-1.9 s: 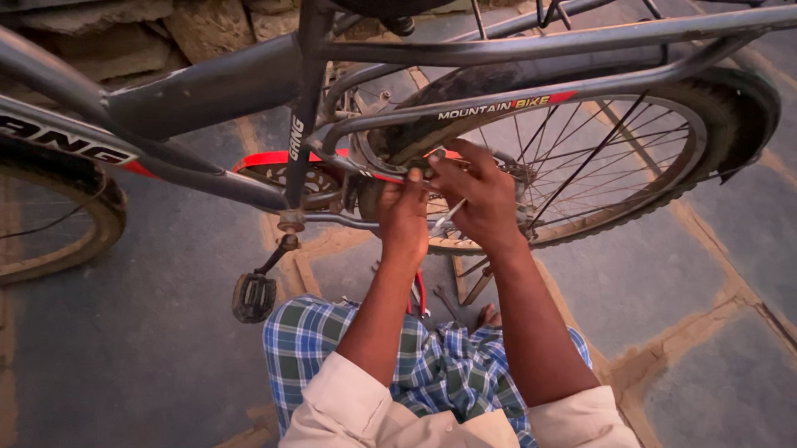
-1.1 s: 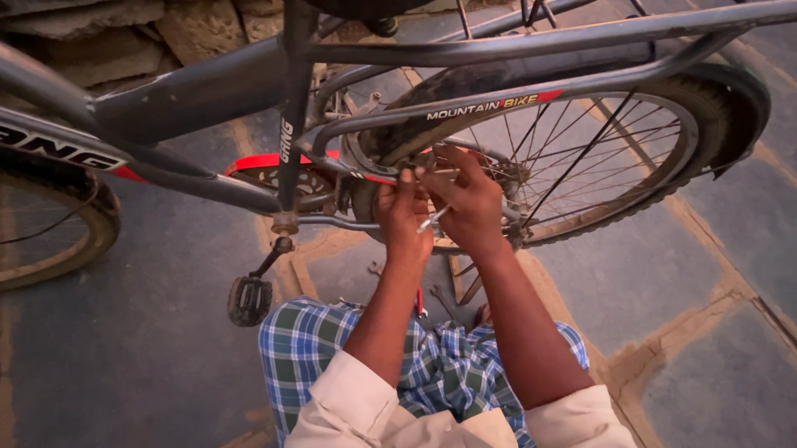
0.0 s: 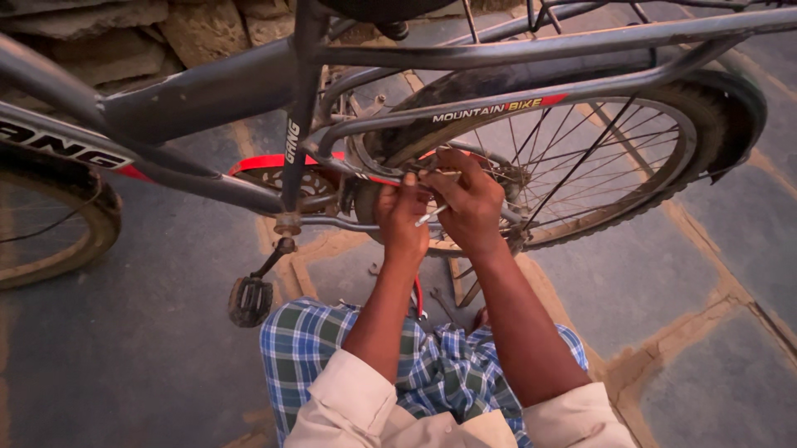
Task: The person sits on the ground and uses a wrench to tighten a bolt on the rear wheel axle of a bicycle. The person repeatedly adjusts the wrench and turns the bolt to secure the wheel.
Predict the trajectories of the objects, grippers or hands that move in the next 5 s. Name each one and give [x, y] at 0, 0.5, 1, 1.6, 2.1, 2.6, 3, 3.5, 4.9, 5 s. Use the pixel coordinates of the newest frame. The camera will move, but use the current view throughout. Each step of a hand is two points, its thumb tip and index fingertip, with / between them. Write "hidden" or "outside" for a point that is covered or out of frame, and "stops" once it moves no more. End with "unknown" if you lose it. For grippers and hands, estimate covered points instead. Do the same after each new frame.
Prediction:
small silver wrench: [433, 214] [438, 213] [434, 217] [435, 215] [437, 213] [452, 174] [438, 168] [431, 163] [431, 171] [430, 170]
right hand: [435, 183]/[426, 172] [435, 179]/[430, 171] [435, 186]/[423, 174] [429, 184]/[424, 175] [428, 181]/[425, 175] [466, 175]/[470, 170] [461, 173]/[455, 164] [450, 172]/[446, 163] [444, 173]/[428, 151] [443, 173]/[430, 149]

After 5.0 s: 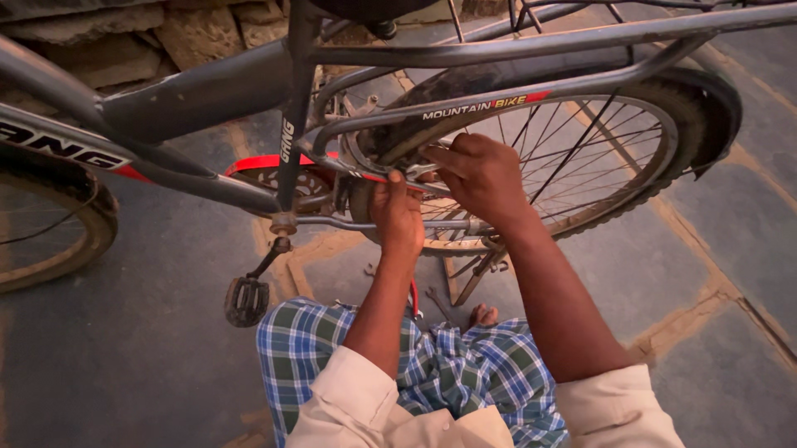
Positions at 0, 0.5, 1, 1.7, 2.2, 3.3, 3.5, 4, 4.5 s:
small silver wrench: [426, 168] [454, 169] [435, 166] [422, 156] [424, 159] [434, 169] [432, 171] [439, 168] [432, 164]
right hand: [438, 171]/[425, 147] [449, 185]/[462, 151] [446, 166]/[443, 158] [443, 171]/[438, 164] [439, 169]/[428, 159] [437, 177]/[438, 166] [436, 179]/[439, 168] [451, 175]/[452, 166] [449, 170]/[443, 162]

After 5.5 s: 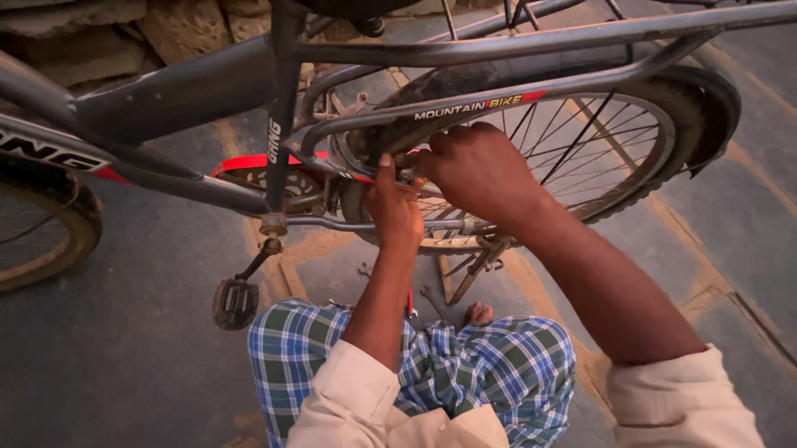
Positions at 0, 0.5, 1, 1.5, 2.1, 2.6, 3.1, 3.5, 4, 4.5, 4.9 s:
small silver wrench: [412, 162] [420, 174] [443, 171] [460, 190] [443, 175] [442, 184] [442, 176] [449, 181] [452, 193] [434, 179] [423, 168]
left hand: [385, 161]/[397, 155] [384, 163]/[394, 154] [380, 181]/[398, 152] [375, 190]/[388, 171] [386, 183]/[394, 178] [385, 178]/[390, 165] [389, 181]/[390, 166] [374, 181]/[390, 164] [377, 178]/[392, 164] [390, 180]/[387, 161] [393, 173]/[395, 160]
right hand: [433, 172]/[418, 164] [422, 182]/[429, 166] [443, 178]/[453, 161] [462, 179]/[453, 162] [437, 175]/[434, 171] [441, 176]/[431, 145] [422, 169]/[426, 150] [426, 176]/[428, 154] [447, 215]/[454, 179] [449, 186]/[438, 172] [451, 180]/[437, 168]

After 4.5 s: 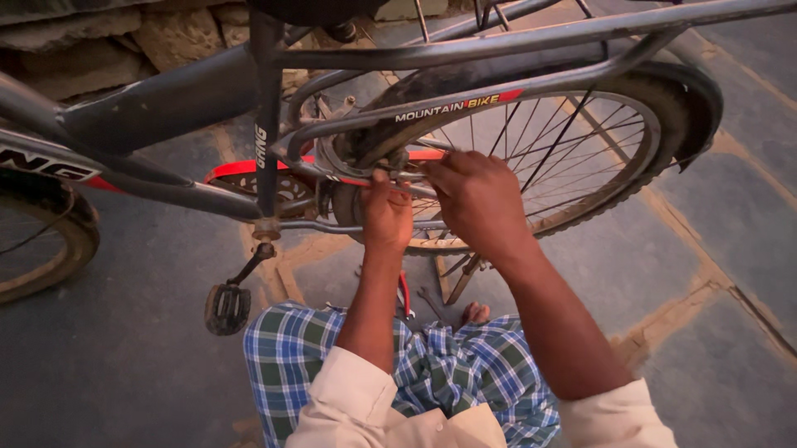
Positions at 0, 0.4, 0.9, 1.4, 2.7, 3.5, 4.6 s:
small silver wrench: [420, 177] [409, 166] [396, 158] [409, 168] [412, 176] [413, 151] [404, 148]
left hand: [381, 180]/[378, 161] [384, 172]/[385, 160] [375, 181]/[381, 173] [363, 175]/[377, 167] [369, 181]/[381, 158] [385, 169]/[385, 158] [379, 164]/[389, 159]
right hand: [435, 183]/[424, 170] [437, 177]/[423, 166] [423, 180]/[422, 176] [431, 173]/[426, 169] [420, 181]/[417, 168] [412, 161]/[411, 147] [416, 161]/[411, 139]

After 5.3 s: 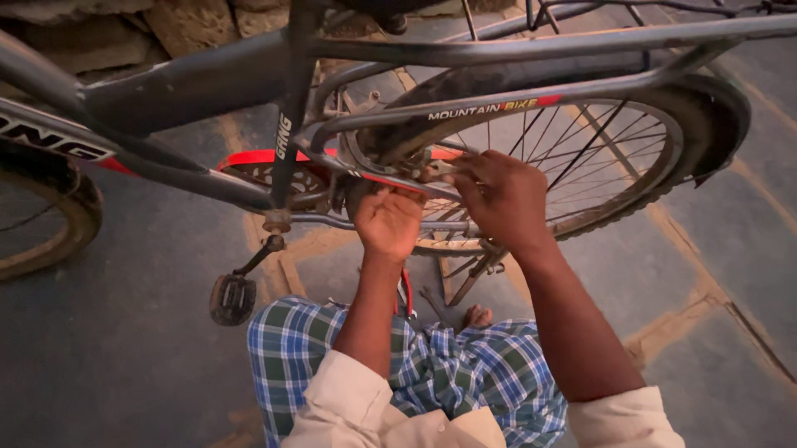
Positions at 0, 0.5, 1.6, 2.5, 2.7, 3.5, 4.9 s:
small silver wrench: [446, 172] [444, 176] [439, 154] [421, 167] [420, 167] [417, 170] [445, 186]
left hand: [382, 194]/[396, 169] [387, 170]/[418, 155] [397, 178]/[404, 175] [392, 179]/[411, 170] [390, 184]/[406, 191] [389, 171]/[407, 161] [435, 162]/[414, 78]
right hand: [453, 175]/[455, 161] [453, 177]/[454, 168] [430, 167]/[428, 152] [443, 176]/[433, 164] [437, 179]/[433, 172] [438, 177]/[433, 175] [454, 197]/[451, 183]

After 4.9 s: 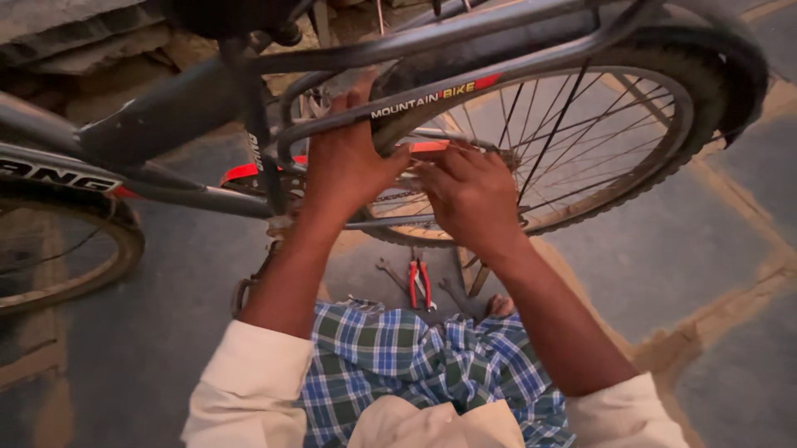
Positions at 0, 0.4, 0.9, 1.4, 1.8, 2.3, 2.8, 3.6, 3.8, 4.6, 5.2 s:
small silver wrench: [413, 174] [420, 159] [417, 156] [417, 155] [413, 161] [413, 165] [411, 166] [420, 163] [426, 158] [418, 159] [418, 151]
left hand: [408, 149]/[371, 66] [409, 140]/[376, 52] [409, 140]/[377, 57] [408, 141]/[378, 54] [411, 147]/[373, 54] [407, 144]/[372, 53] [406, 141]/[372, 52] [402, 137]/[370, 53] [406, 142]/[373, 49] [389, 138]/[371, 57] [386, 141]/[370, 55]
right hand: [425, 185]/[419, 170] [434, 165]/[431, 155] [439, 170]/[432, 163] [431, 171]/[425, 158] [424, 170]/[421, 159] [425, 171]/[415, 157] [419, 174]/[414, 158] [432, 178]/[423, 162] [445, 171]/[435, 155] [437, 165]/[435, 156] [402, 156]/[413, 150]

